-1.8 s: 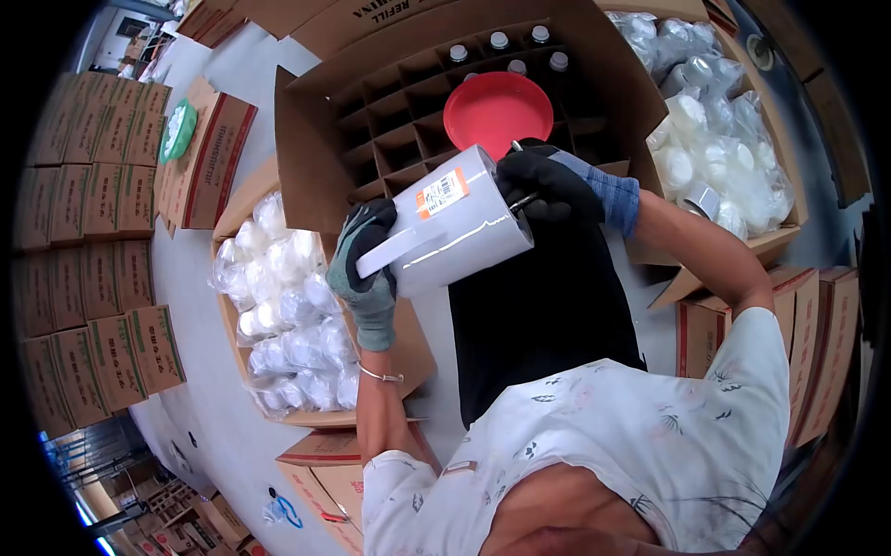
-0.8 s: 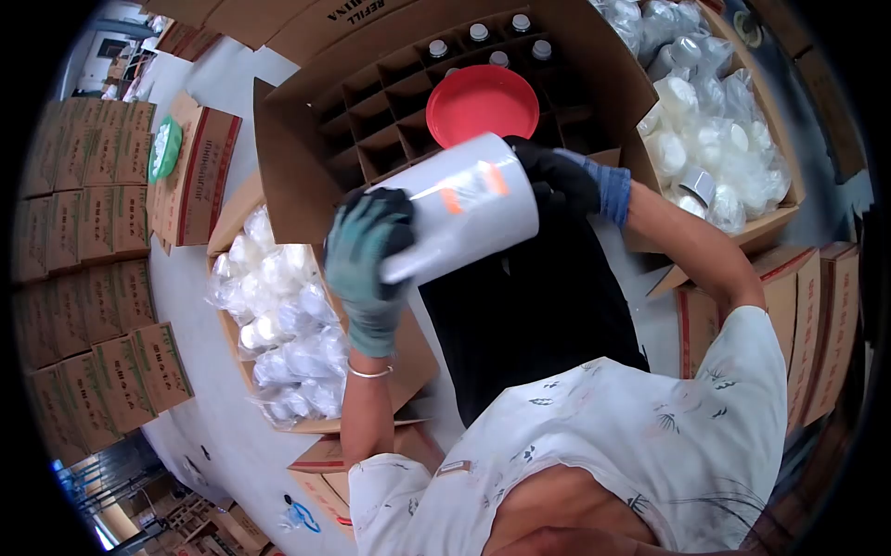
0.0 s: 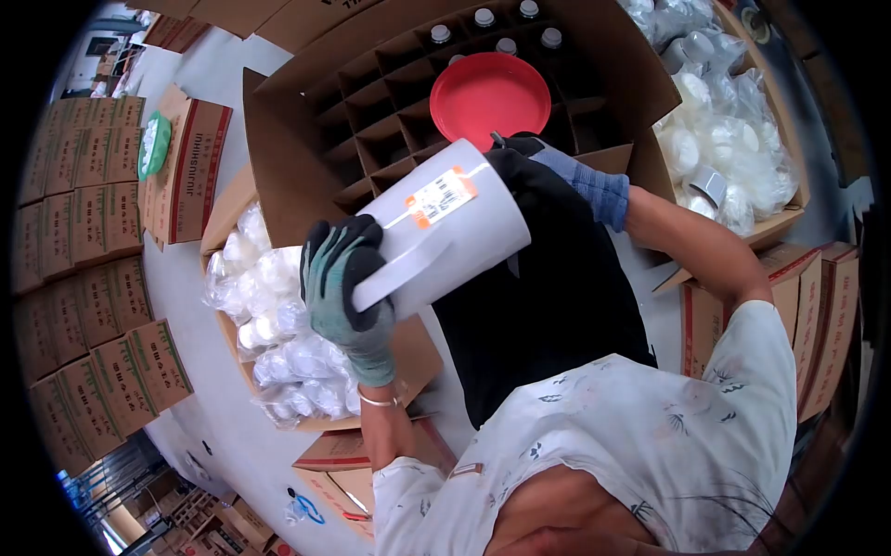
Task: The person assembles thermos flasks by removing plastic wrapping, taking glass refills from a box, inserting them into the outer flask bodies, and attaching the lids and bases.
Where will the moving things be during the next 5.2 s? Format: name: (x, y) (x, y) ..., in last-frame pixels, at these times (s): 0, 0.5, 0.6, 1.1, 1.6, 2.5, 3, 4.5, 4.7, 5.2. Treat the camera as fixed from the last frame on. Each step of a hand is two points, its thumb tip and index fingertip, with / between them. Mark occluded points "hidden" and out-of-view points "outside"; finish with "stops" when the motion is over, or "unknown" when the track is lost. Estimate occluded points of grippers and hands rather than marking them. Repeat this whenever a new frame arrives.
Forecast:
white thermos flask: (434, 229) (416, 254) (414, 254) (498, 205) (556, 327) (610, 250) (609, 212) (551, 325) (551, 325) (584, 329)
two-pronged metal key: (498, 140) (507, 111) stops
white cup lid: (707, 186) (707, 186) (707, 186) (702, 179) (659, 183) (549, 199) (563, 158) (541, 240) (541, 240) (524, 261)
clear plastic bag: hidden hidden hidden hidden (802, 111) (740, 37) (739, 28) (467, 192) (521, 245) (599, 310)
left hand: (369, 262)/(371, 253) (382, 300)/(385, 288) (409, 315)/(406, 291) (538, 290)/(535, 266) (468, 317)/(435, 276) (508, 195)/(493, 161) (552, 165)/(539, 138) (439, 292)/(447, 268) (456, 350)/(459, 330) (641, 460)/(678, 421)
right hand: (488, 164)/(484, 172) (518, 107)/(525, 110) (579, 154)/(575, 129) (701, 214)/(747, 175) (595, 252)/(595, 196) (729, 44)/(729, 50) (727, 33)/(722, 28) (581, 202)/(591, 171) (607, 319)/(605, 299) (633, 378)/(638, 331)

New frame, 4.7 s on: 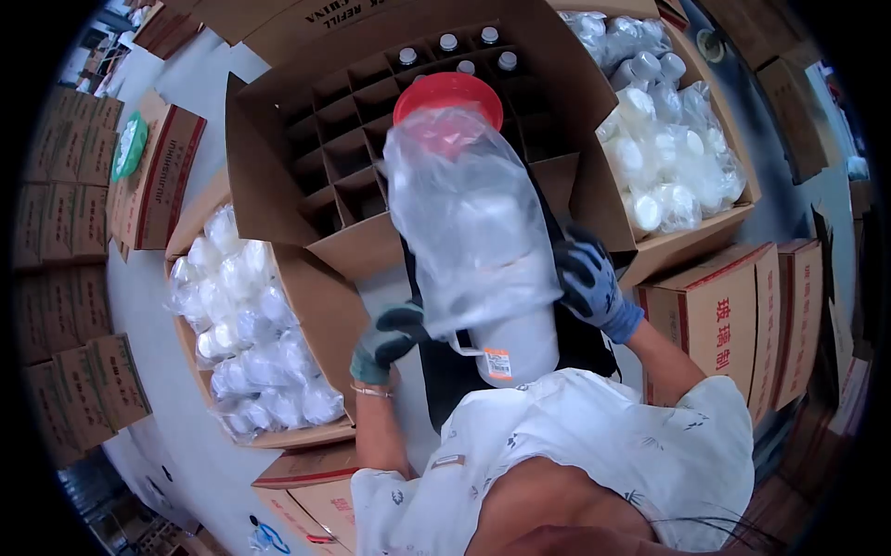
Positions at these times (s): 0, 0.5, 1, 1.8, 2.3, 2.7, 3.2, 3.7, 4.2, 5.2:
white thermos flask: (507, 306) (535, 297) (685, 91) (617, 57) stops
white cup lid: (494, 229) (474, 235) (564, 121) (617, 54) (617, 54) hidden hidden hidden hidden hidden
clear plastic bag: (471, 222) (546, 265) (695, 89) (618, 55) stops
white thermos flask: (633, 74) (633, 74) (633, 74) (633, 74) (639, 69) (678, 12) (589, 207) (489, 277) (482, 228) (496, 280)
white cup lid: (645, 65) (645, 65) (645, 65) (645, 65) (648, 60) outside (623, 129) (664, 182) (653, 175) (653, 175)
round white flask base: hidden hidden hidden hidden hidden hidden hidden hidden (512, 109) (482, 223)
left hand: (412, 336)/(414, 317) (612, 428)/(644, 386) (544, 208)/(562, 175) (534, 162)/(521, 149) (536, 153)/(524, 143) (595, 130)/(585, 76) (520, 203)/(516, 170) (453, 267)/(466, 256) (428, 265)/(420, 234) (439, 240)/(446, 199)
right hand: (558, 298)/(554, 274) (588, 340)/(587, 295) (703, 87)/(705, 83) (643, 49)/(643, 54) (633, 66)/(631, 70) (699, 27)/(693, 20) (658, 154)/(657, 71) (659, 165)/(675, 156) (570, 152)/(550, 132) (520, 269)/(506, 245)

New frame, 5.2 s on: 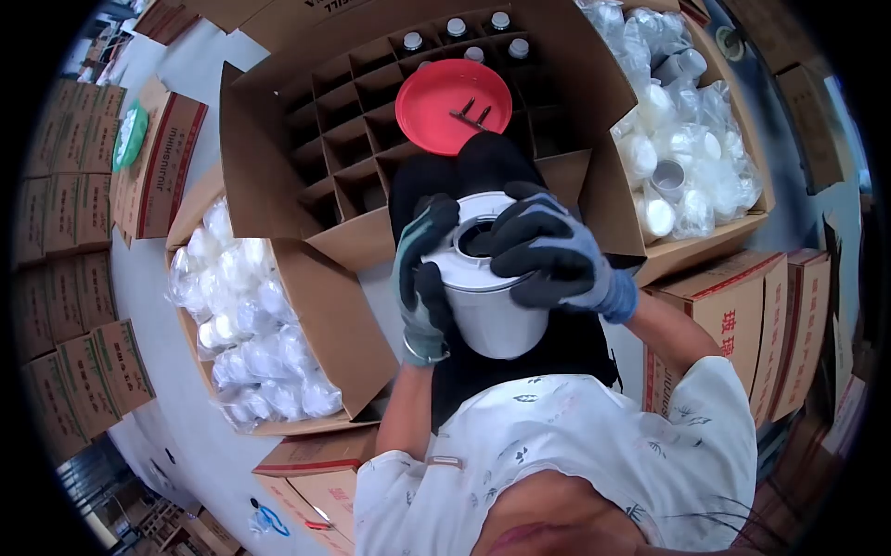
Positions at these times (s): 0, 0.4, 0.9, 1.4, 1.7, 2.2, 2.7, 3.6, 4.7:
white thermos flask: (494, 299) (496, 302) (470, 292) (470, 292) (470, 292) (470, 292) (470, 292) (470, 292) (410, 240)
round white flask base: (480, 243) (485, 237) (463, 225) (414, 90) (433, 87) (429, 86) (418, 93) hidden hidden
silver glass refill: (440, 91) (440, 91) (440, 91) (440, 91) (440, 91) (440, 91) (438, 97) (410, 129) (417, 214)
white flask stopper: (426, 68) (426, 68) (426, 68) (426, 68) (426, 68) (426, 68) (422, 77) (528, 136) (497, 216)
red plastic bowl: (454, 107) (454, 107) (454, 107) (454, 107) (454, 107) (448, 103) (424, 94) (455, 134) (455, 134)
left hand: (433, 263)/(443, 212) (403, 271)/(412, 246) (464, 274)/(451, 199) (427, 114)/(401, 85) (477, 112)/(448, 64) (470, 134)/(462, 98) (470, 123)/(463, 89) (408, 148)/(310, 52) (400, 278)/(388, 259)
right hand: (520, 297)/(506, 270) (536, 253)/(520, 227) (515, 239)/(500, 175) (438, 121)/(410, 74) (443, 93)/(435, 78) (425, 77)/(437, 57) (418, 80)/(413, 65) (513, 116)/(488, 111) (458, 302)/(439, 132)

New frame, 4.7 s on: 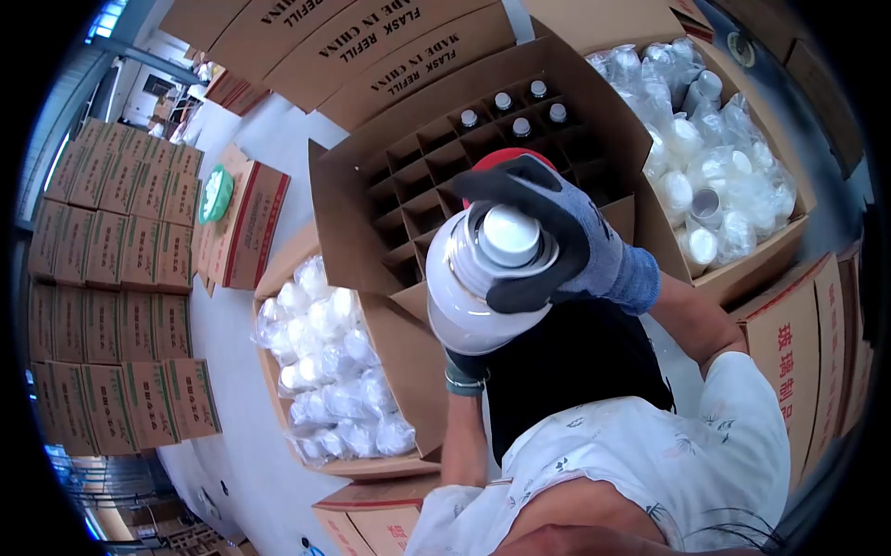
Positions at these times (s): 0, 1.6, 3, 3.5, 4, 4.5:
white thermos flask: (480, 289) (519, 304) (548, 326) (593, 350) (568, 376) (574, 323)
round white flask base: hidden (446, 156) (532, 292) (648, 326) (618, 351) (631, 289)
silver glass refill: (487, 271) (516, 285) hidden hidden hidden hidden
left hand: (472, 322)/(462, 308) (426, 161)/(455, 142) (527, 315)/(527, 278) (548, 322)/(549, 309) (548, 340)/(563, 332) (518, 299)/(526, 277)
right hand: (495, 293)/(469, 189) (464, 166)/(456, 123) (519, 272)/(499, 267) (637, 292)/(622, 275) (616, 400)/(572, 366) (629, 275)/(604, 224)

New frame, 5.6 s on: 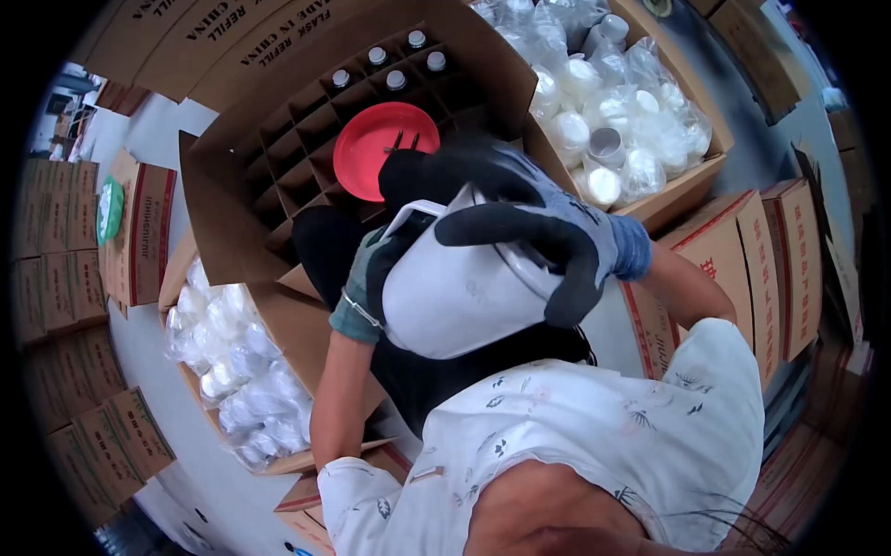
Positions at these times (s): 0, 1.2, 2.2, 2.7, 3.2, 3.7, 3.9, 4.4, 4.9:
two-pronged metal key: (404, 145) (395, 146) (342, 219) (388, 138) (410, 140) stops
white thermos flask: (459, 285) (315, 285) (337, 271) (315, 274) (325, 245) (335, 203) (340, 208) (398, 346) (452, 313)
white cup lid: (606, 146) (606, 146) (606, 146) (606, 146) (608, 148) (468, 199) (446, 209) (429, 245) (404, 236)
round white flask base: (518, 243) (316, 241) (344, 226) (291, 214) (261, 213) (246, 210) (254, 216) (366, 431) hidden
left hand: (397, 241)/(408, 226) (249, 300)/(256, 286) (264, 276)/(272, 266) (280, 299)/(263, 277) (349, 315)/(336, 289) (378, 264)/(357, 241) (379, 268)/(357, 244) (395, 304)/(421, 266) (359, 294)/(337, 266)
right hand: (539, 307)/(461, 202) (399, 150)/(398, 134) (340, 221)/(307, 194) (378, 140)/(385, 137) (619, 155)/(619, 144) (472, 228)/(465, 160) (442, 234)/(445, 167) (401, 222)/(383, 218) (502, 13)/(483, 9)

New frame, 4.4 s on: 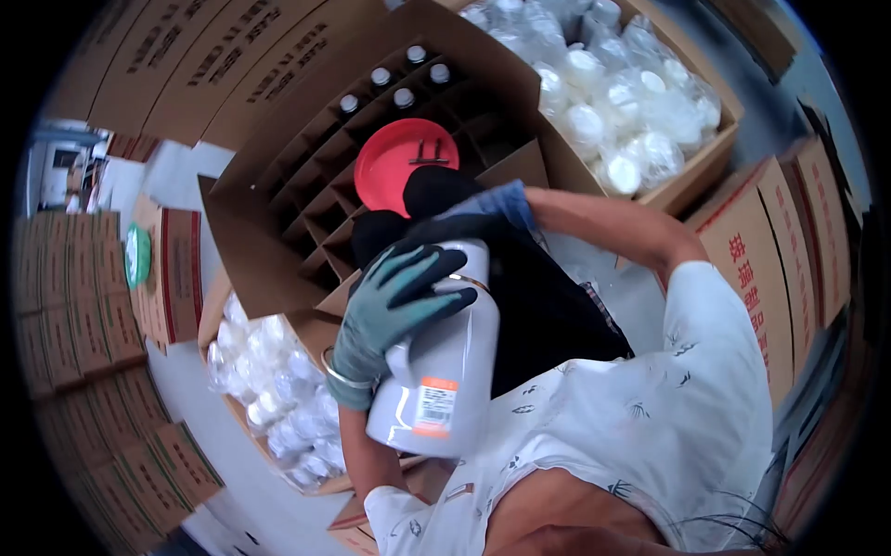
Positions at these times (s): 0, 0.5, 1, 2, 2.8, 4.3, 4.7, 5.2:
white thermos flask: (440, 361) (490, 323) (490, 323) (490, 323) (490, 323) (490, 323) (490, 323) hidden
white cup lid: (459, 260) (434, 254) (434, 254) (434, 254) (434, 254) (434, 254) (434, 254) hidden
clear plastic bag: (476, 18) (476, 18) (472, 18) (361, 49) (483, 301) (577, 22) (577, 22) hidden
white thermos flask: (600, 21) (600, 21) (600, 21) (600, 21) (600, 21) (606, 19) (603, 3) (543, 4)
left hand: (432, 325)/(453, 285) (397, 315)/(372, 291) (364, 198)/(341, 172) (347, 107)/(337, 84) (487, 434)/(487, 407) (495, 130)/(491, 118) (490, 129)/(483, 115) (558, 92)/(507, 30)
right hand: (429, 243)/(411, 239) (493, 19)/(474, 18) (467, 23)/(464, 22) (356, 65)/(318, 27) (591, 353)/(573, 346) (605, 16)/(605, 25) (606, 8)/(604, 9) outside

